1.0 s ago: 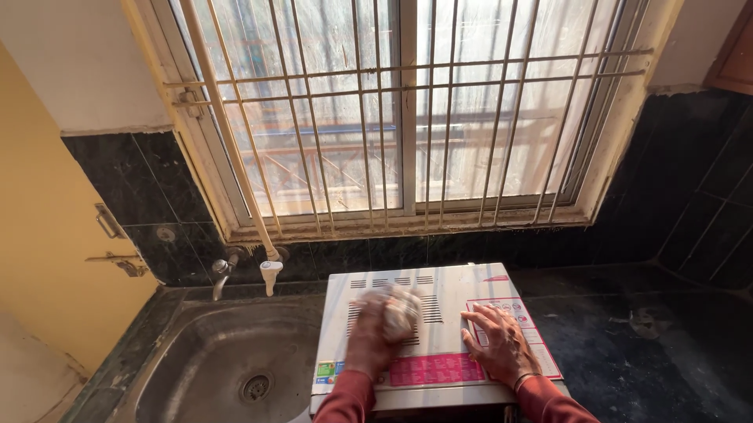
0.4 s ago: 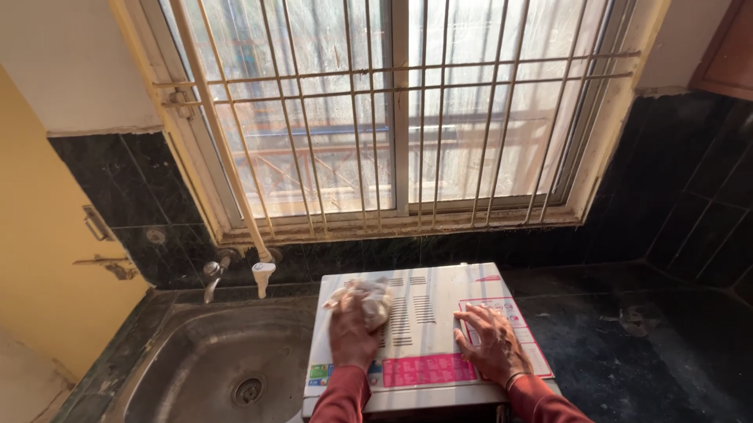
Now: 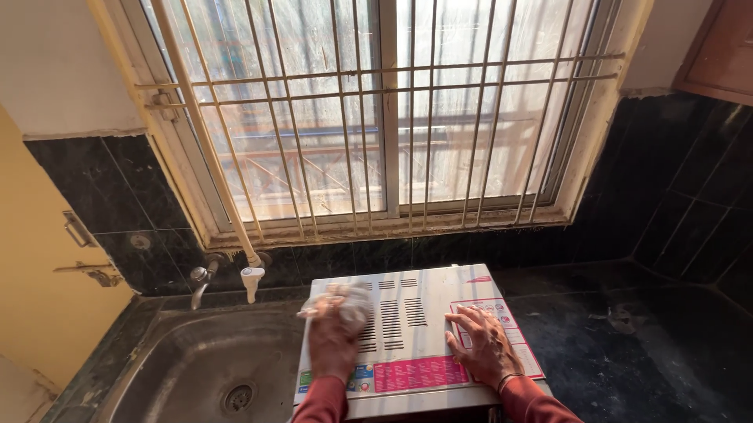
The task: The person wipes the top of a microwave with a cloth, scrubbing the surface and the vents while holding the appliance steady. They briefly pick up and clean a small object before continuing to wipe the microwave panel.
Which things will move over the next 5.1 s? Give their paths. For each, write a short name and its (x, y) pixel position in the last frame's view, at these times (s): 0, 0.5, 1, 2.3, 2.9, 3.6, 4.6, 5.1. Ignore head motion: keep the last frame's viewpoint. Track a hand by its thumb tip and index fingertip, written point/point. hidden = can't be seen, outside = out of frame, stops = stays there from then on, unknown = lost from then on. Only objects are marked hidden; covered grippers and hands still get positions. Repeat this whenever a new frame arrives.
crumpled white cloth: (342, 305) (390, 312) (444, 324) (430, 349) (430, 356) (455, 315) (447, 312) (386, 343)
left hand: (358, 335)/(350, 306) (413, 326)/(389, 302) (409, 333)/(393, 296) (373, 333)/(365, 317) (374, 333)/(366, 317) (375, 334)/(367, 319) (377, 333)/(365, 319) (394, 357)/(384, 305)
right hand: (448, 336)/(449, 314) (433, 369)/(444, 303) (447, 346)/(455, 309) (441, 354)/(456, 316) (442, 356)/(439, 331) (452, 327)/(459, 300) (432, 332)/(439, 301) (381, 366)/(373, 311)

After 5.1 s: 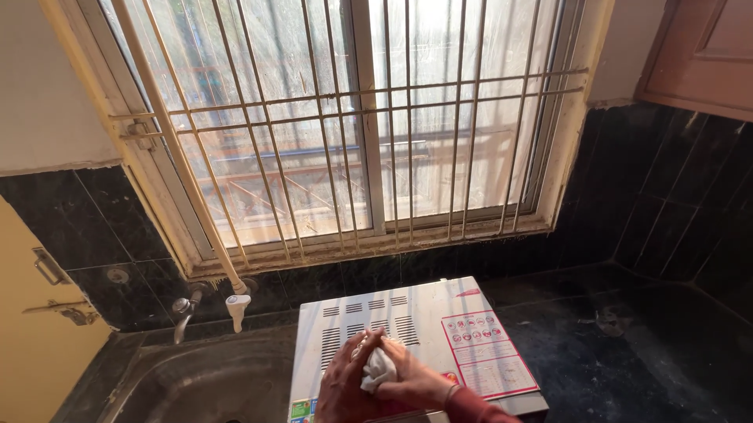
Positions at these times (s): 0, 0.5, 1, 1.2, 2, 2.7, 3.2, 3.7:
crumpled white cloth: (378, 367) (385, 358) (381, 346) (382, 344) (336, 335) (413, 349) (390, 335) (393, 308)
left hand: (387, 380)/(374, 328) (385, 371)/(371, 336) (388, 362)/(369, 327) (393, 372)/(385, 338) (356, 356)/(342, 327) (404, 370)/(400, 335) (383, 357)/(380, 323) (392, 311)/(384, 290)
right hand: (374, 390)/(363, 334) (448, 358)/(444, 335) stops

